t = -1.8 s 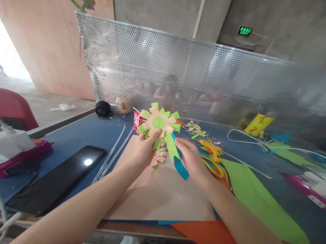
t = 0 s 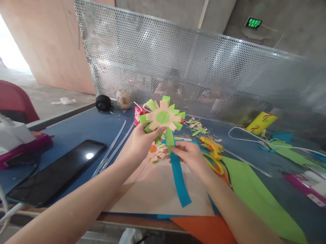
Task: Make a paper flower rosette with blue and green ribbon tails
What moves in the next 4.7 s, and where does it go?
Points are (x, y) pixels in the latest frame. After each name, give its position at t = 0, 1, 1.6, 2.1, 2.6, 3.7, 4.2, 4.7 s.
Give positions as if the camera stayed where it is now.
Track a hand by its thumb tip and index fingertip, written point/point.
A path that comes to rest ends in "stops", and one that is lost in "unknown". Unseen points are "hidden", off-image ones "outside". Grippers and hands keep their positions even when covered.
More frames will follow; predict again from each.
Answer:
left hand: (166, 129)/(162, 123) (164, 126)/(159, 123) (164, 126)/(160, 122) (164, 126)/(159, 122) (164, 126)/(157, 121) stops
right hand: (169, 147)/(166, 146) (166, 150)/(165, 152) (166, 151)/(164, 152) (166, 149)/(166, 153) (167, 149)/(165, 153) (167, 150)/(167, 153) stops

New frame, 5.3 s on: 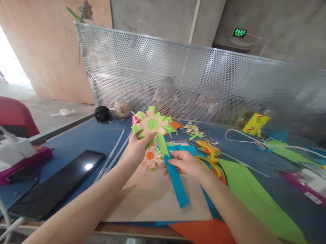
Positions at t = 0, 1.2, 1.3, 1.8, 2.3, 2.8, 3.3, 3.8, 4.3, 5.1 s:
green and peach paper rosette: (152, 125) (171, 151) (169, 153) stops
blue paper strip: (173, 172) (195, 138) (190, 139) (177, 144) (169, 144) (167, 138) (168, 139) (165, 136) (164, 134) (159, 129)
red and yellow scissors: (210, 167) (210, 167) (210, 167) (210, 167) (210, 167) (210, 167) (204, 163) (205, 131) (208, 136) hidden
left hand: (158, 133)/(152, 128) (165, 144)/(155, 134) (166, 143)/(158, 133) (176, 144)/(174, 145) (170, 141)/(168, 144) (165, 138)/(164, 141) (166, 140)/(166, 143) (162, 136)/(161, 139) (160, 135)/(160, 137) (155, 132)/(154, 132)
right hand: (167, 161)/(164, 161) (194, 135)/(190, 134) (188, 137)/(184, 135) (178, 142)/(173, 139) (177, 146)/(175, 139) (196, 163)/(199, 157) (205, 161)/(204, 159) (226, 138)/(222, 135) (209, 136)/(205, 135) unknown

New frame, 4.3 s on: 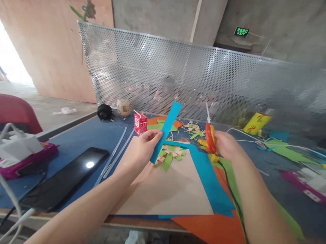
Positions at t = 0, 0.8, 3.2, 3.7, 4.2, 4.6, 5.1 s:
blue paper strip: (166, 132) (162, 127) (166, 132) (154, 149) (171, 173) (194, 172) (194, 172)
short blue paper strip: hidden hidden hidden hidden (155, 146) (155, 146) (159, 154)
red and yellow scissors: (210, 133) hidden (184, 149) (185, 148) (193, 144) (191, 145) (200, 148)
left hand: (163, 132)/(162, 135) (158, 129)/(157, 130) (164, 135)/(157, 128) (165, 135)/(157, 128) (181, 157)/(179, 154) (176, 156)/(176, 148) (156, 150)/(156, 144)

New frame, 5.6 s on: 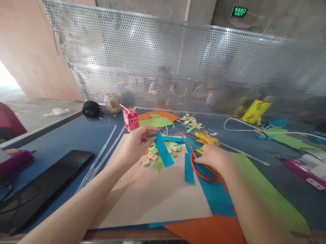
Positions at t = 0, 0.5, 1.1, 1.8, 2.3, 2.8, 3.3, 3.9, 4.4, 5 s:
green and peach paper rosette: (164, 149) (164, 149) (164, 149) (164, 149) (164, 149) (159, 147) (161, 148) (163, 121) (169, 130) (156, 120)
short blue paper strip: (164, 151) (172, 151) (173, 148) (183, 140) (181, 142) (179, 142) (179, 140) (187, 132) stops
red and yellow scissors: (199, 161) (202, 167) stops
long blue paper offcut: (171, 139) (171, 139) (171, 139) (171, 139) (171, 139) (171, 139) (171, 139) (145, 102) (116, 152) (116, 152)
left hand: (155, 137)/(157, 131) (159, 151)/(159, 142) (129, 192)/(132, 191) (133, 192)/(140, 178) unknown
right hand: (196, 160)/(202, 160) (167, 154)/(170, 156) (172, 148)/(176, 152) (179, 139)/(181, 144) (177, 141)/(179, 141) (174, 141)/(174, 141) (175, 139)/(174, 138) (184, 133)/(183, 130) (180, 132)/(177, 131) (182, 131)/(180, 131)

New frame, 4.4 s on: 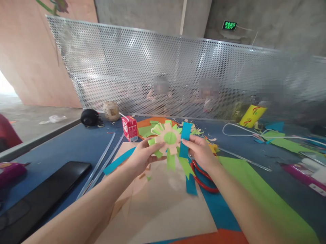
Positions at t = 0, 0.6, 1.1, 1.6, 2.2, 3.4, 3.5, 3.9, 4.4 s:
green and peach paper rosette: (170, 138) (156, 129) (159, 132) (161, 134) (161, 134) stops
short blue paper strip: (185, 140) (187, 138) (178, 171) (177, 167) (175, 166) (179, 169) (179, 169) (176, 169) (175, 172)
left hand: (165, 143)/(162, 138) (156, 135)/(154, 132) (158, 137)/(152, 130) (161, 139)/(155, 134) (159, 138)/(163, 132) (164, 144)/(164, 136) (164, 144)/(163, 136) (163, 144)/(163, 137) (164, 144)/(164, 139)
right hand: (181, 140)/(177, 139) (183, 138)/(181, 139) (173, 152)/(169, 156) (172, 148)/(167, 150) (170, 148)/(166, 149) (170, 151)/(168, 150) (170, 151)/(169, 150) (170, 152)/(165, 151) (168, 154)/(164, 153)

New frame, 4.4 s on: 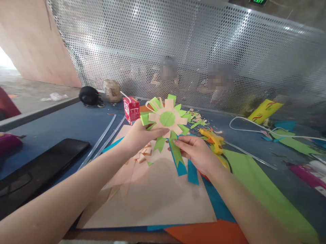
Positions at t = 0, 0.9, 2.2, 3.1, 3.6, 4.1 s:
green and peach paper rosette: (167, 119) (167, 120) (166, 116) (162, 111) (160, 110) (158, 109)
short blue paper strip: (179, 161) (181, 161) (173, 157) (170, 147) stops
left hand: (169, 130)/(169, 124) (168, 130)/(169, 122) (168, 128)/(165, 120) (166, 124)/(163, 114) (165, 122)/(162, 112) (164, 121)/(160, 112)
right hand: (172, 141)/(168, 139) (172, 141)/(168, 140) (169, 145)/(166, 144) (168, 148)/(164, 147) stops

